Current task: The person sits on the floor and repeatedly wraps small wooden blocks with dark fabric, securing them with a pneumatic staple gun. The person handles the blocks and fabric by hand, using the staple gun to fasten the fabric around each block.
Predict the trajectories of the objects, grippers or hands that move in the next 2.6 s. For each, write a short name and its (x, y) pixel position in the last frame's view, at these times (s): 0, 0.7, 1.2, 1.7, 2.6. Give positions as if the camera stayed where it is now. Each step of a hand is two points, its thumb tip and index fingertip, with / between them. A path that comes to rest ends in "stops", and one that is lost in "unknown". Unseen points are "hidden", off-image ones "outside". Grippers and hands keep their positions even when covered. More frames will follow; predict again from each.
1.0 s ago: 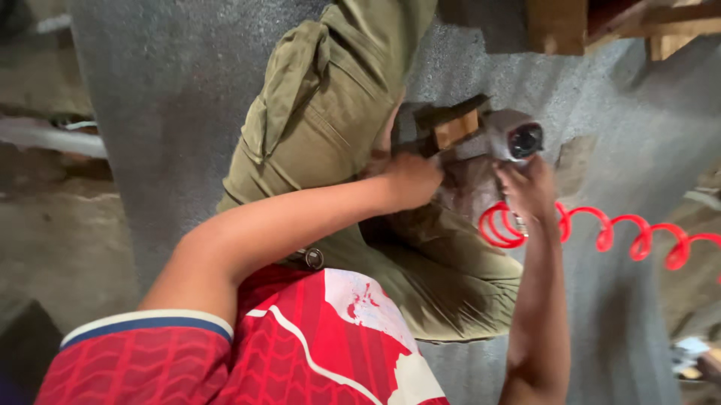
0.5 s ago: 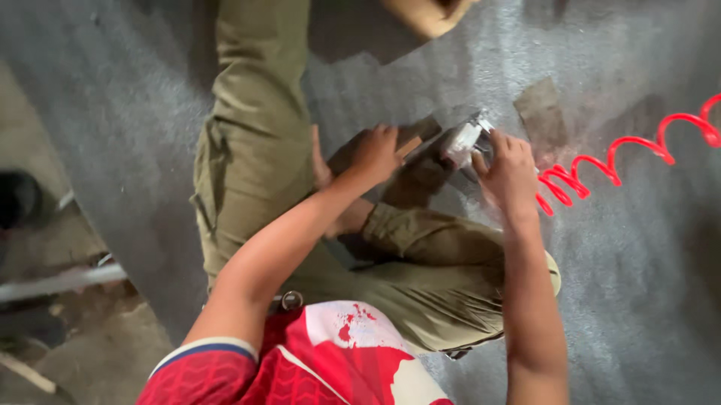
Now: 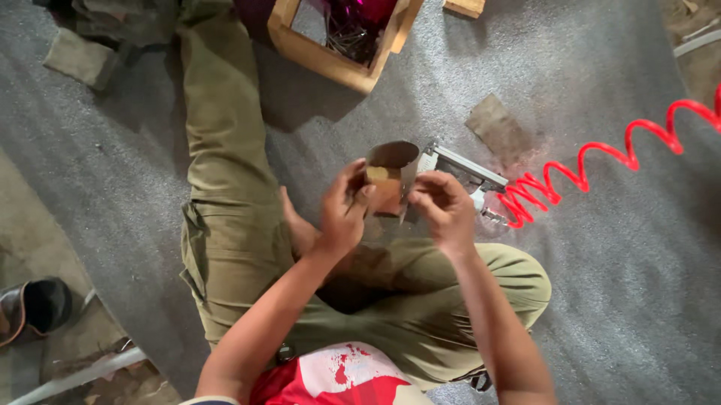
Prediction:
small wooden block with dark fabric: (388, 183) hidden hidden (346, 326) (369, 168)
red coiled air hose: (603, 163) (603, 163) (603, 163) (603, 163) (573, 162)
left hand: (369, 187)/(363, 163) (367, 239)/(368, 226) (360, 266)/(365, 252) (338, 301)/(352, 292) (367, 152)/(357, 164)
right hand: (417, 196)/(423, 178) (360, 301)/(359, 283) (349, 313)/(344, 294) (364, 337)/(358, 328) (431, 201)/(447, 157)

